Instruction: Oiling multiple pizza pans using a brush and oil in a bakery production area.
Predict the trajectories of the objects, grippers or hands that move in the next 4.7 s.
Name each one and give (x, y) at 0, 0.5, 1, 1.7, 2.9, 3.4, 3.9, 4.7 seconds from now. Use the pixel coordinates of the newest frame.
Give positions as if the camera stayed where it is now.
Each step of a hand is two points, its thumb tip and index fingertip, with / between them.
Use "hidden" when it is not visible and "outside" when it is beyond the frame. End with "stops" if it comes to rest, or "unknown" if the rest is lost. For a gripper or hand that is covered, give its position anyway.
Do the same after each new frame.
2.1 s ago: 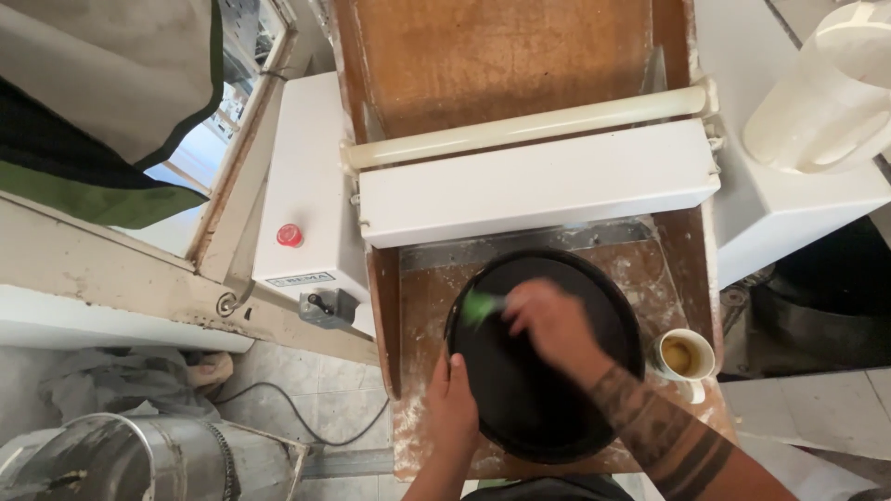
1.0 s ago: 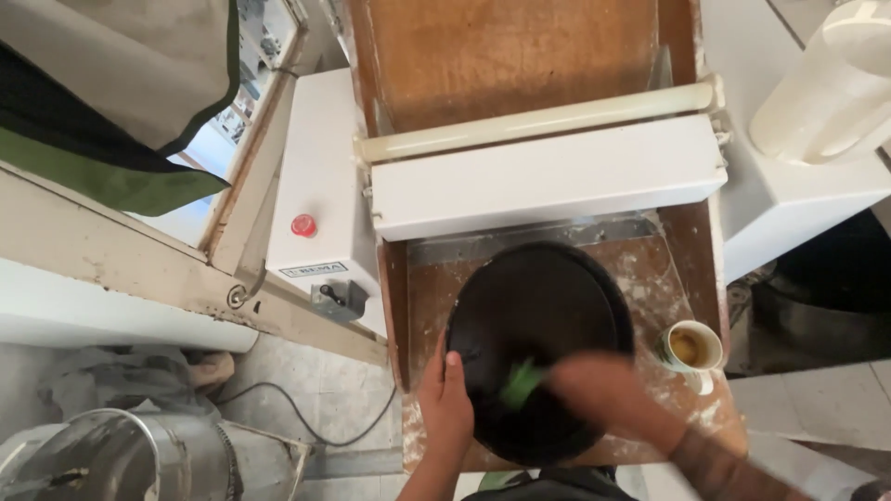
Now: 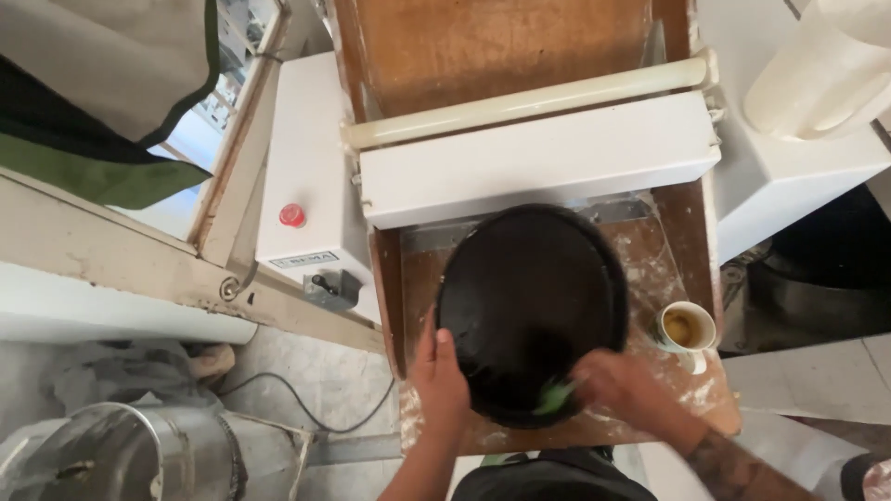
green silicone basting brush: (571, 388) (575, 403) (612, 243) (599, 320) outside (803, 369) (711, 326) (729, 335)
round black pizza pan: (532, 316) (545, 326) (546, 323) (543, 319) outside outside stops
round black pizza pan: hidden hidden hidden hidden (567, 314) (567, 314) (532, 326) (532, 319)
left hand: (441, 331)/(432, 309) (450, 337)/(447, 316) (458, 337)/(447, 315) (458, 319)/(455, 313) outside (558, 316)/(545, 304) (455, 354)/(444, 355) (445, 322)/(453, 322)
right hand: (581, 372)/(578, 382) (584, 376)/(583, 389) (626, 251)/(621, 244) (619, 344)/(607, 327) outside (856, 378)/(827, 373) (724, 322)/(715, 320) (772, 345)/(759, 346)

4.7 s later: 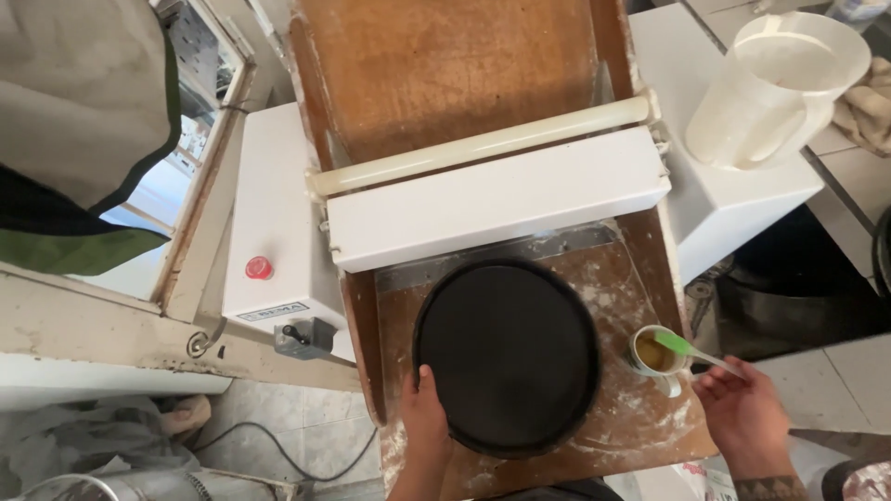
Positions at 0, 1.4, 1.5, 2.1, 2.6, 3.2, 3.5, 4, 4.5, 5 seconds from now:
green silicone basting brush: (700, 355) (497, 401) (529, 425) (577, 269) (495, 407) (532, 412) (518, 419) (480, 346) (568, 412) (779, 424)
round black pizza pan: (507, 356) (558, 358) (544, 351) (546, 349) (520, 334) (522, 317) (535, 323) (560, 338) (520, 333) (590, 320)
left hand: (421, 364)/(431, 362) (457, 370)/(463, 360) (435, 373)/(436, 363) (451, 369)/(448, 356) (424, 359)/(431, 353) (410, 359)/(418, 347) (428, 362)/(438, 351) (448, 374)/(456, 361) (429, 369)/(433, 359) (509, 334)/(511, 326)
right hand: (742, 362)/(729, 365) (518, 400)/(511, 401) (549, 426)/(541, 419) (608, 277)/(587, 285) (525, 427)/(512, 420) (550, 399)/(545, 400) (535, 396)/(529, 413) (508, 359)/(494, 351) (574, 395)/(576, 398) (855, 443)/(821, 438)

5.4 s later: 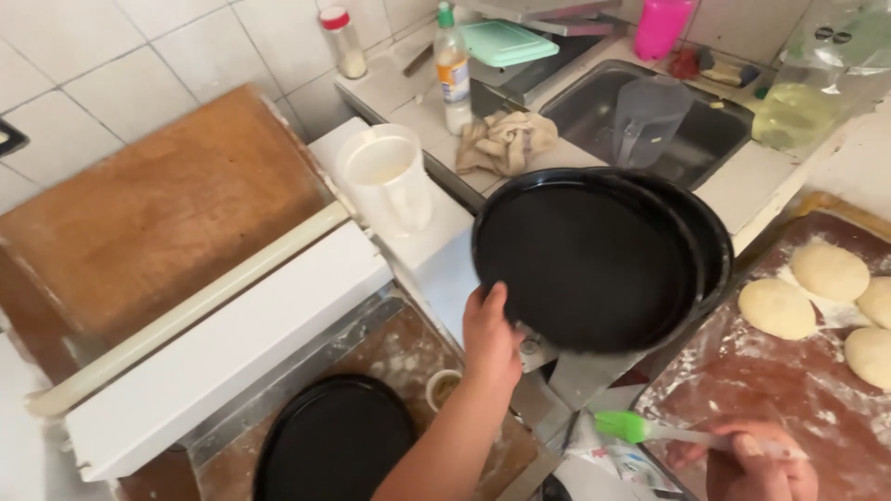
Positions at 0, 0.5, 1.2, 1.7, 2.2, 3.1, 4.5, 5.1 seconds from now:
green silicone basting brush: (671, 434) (646, 407) (469, 371) (456, 379) (485, 372) (255, 439) (324, 330) (250, 396)
round black pizza pan: (588, 262) (596, 230) stops
round black pizza pan: (334, 445) (334, 445) (384, 445) (374, 455) (368, 465) (406, 446) (344, 343) (373, 346)
left hand: (499, 284)/(503, 278) (536, 271)/(520, 261) outside outside outside outside outside/(177, 475) (189, 489)/(211, 464)
right hand: (735, 444)/(713, 433) (697, 397)/(677, 401) (482, 367)/(480, 364) (457, 376)/(461, 374) (512, 385)/(503, 362) (273, 433)/(278, 452) (341, 326)/(341, 319) (270, 395)/(269, 397)

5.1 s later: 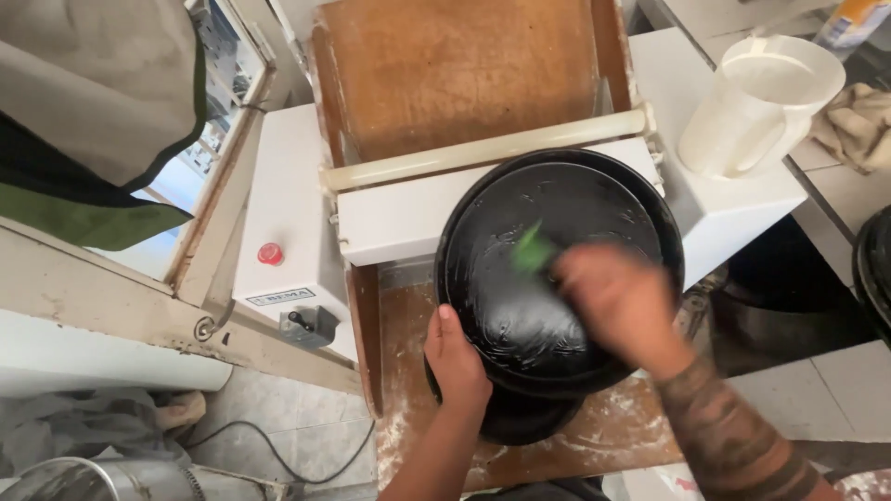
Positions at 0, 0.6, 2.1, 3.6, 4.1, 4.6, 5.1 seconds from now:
green silicone basting brush: (548, 262) (528, 221) (586, 296) (782, 438) outside outside (691, 351)
round black pizza pan: (560, 273) (574, 271) (541, 263) (637, 306) outside outside outside
round black pizza pan: (512, 415) (512, 415) (512, 415) (512, 415) (512, 415) (512, 415) (514, 355)
left hand: (442, 310)/(455, 299) (453, 298)/(467, 293) (425, 297)/(440, 323) (552, 288)/(559, 280) outside outside/(852, 271) (438, 385)/(412, 384)
right hand: (572, 270)/(563, 271) (541, 235)/(536, 225) (606, 301)/(595, 289) (838, 460)/(801, 449) outside outside (707, 343)/(695, 348)

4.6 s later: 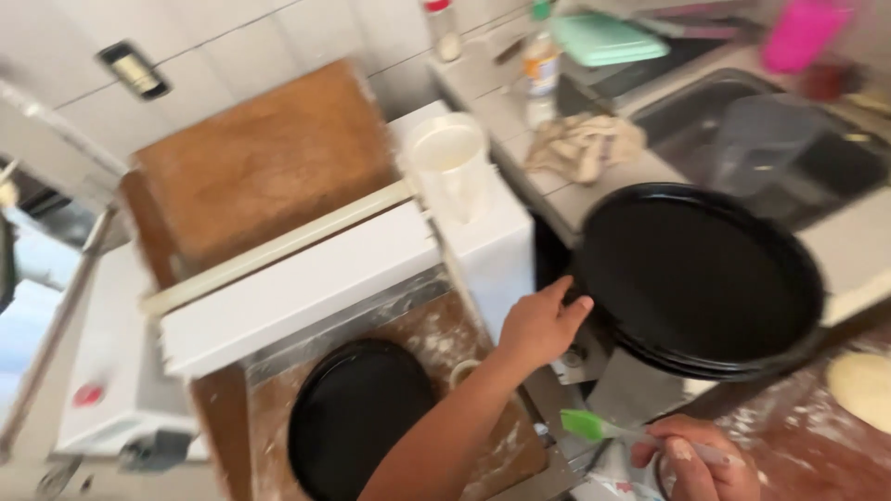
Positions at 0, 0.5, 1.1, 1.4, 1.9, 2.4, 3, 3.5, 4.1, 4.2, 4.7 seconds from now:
green silicone basting brush: (629, 436) (498, 374) (491, 379) (489, 374) (513, 384) (389, 341) (342, 366) (306, 403) (336, 462) (394, 434) (355, 468)
round black pizza pan: (359, 417) (361, 422) (326, 427) (317, 406) (319, 396) (299, 406) (292, 401) (296, 408) (288, 405) (283, 398) (278, 389)
left hand: (587, 298)/(569, 277) (311, 469)/(289, 476) (283, 445)/(287, 450) (261, 429)/(272, 429) (281, 411)/(305, 404) (283, 400)/(303, 402) (268, 418)/(291, 412) (281, 425)/(304, 414) (265, 424)/(289, 412) (243, 427)/(269, 418) (241, 418)/(260, 412)
right hand: (670, 436)/(649, 434) (504, 364)/(505, 370) (496, 368)/(499, 374) (491, 368)/(498, 365) (542, 382)/(534, 377) (401, 327)/(400, 328) (358, 355)/(353, 373) (317, 391)/(318, 411) (335, 442)/(347, 445) (406, 419)/(398, 426) (360, 449)/(366, 450)

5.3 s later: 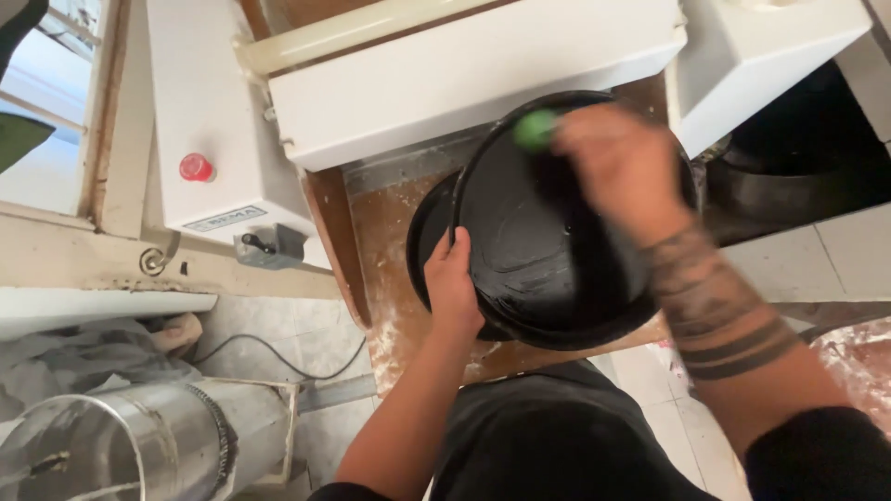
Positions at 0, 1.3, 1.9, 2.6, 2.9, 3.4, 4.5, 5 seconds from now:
green silicone basting brush: (553, 129) (630, 252) (529, 331) (591, 294) (869, 300) outside (709, 233) (681, 235)
round black pizza pan: (574, 220) (532, 197) (562, 225) (540, 201) (765, 176) outside hidden hidden
round black pizza pan: (426, 248) (426, 248) (426, 248) (426, 248) (426, 248) (426, 248) (479, 254) (492, 252)
left hand: (458, 227)/(456, 222) (418, 234)/(423, 227) (447, 250)/(441, 242) (436, 246)/(443, 231) (582, 187)/(586, 172) outside (443, 307)/(433, 319) (421, 285)/(423, 292)
right hand: (573, 141)/(565, 142) (647, 256)/(643, 249) (530, 316)/(527, 324) (607, 281)/(608, 283) outside/(872, 324) outside (731, 226)/(715, 233) (700, 228)/(690, 235)

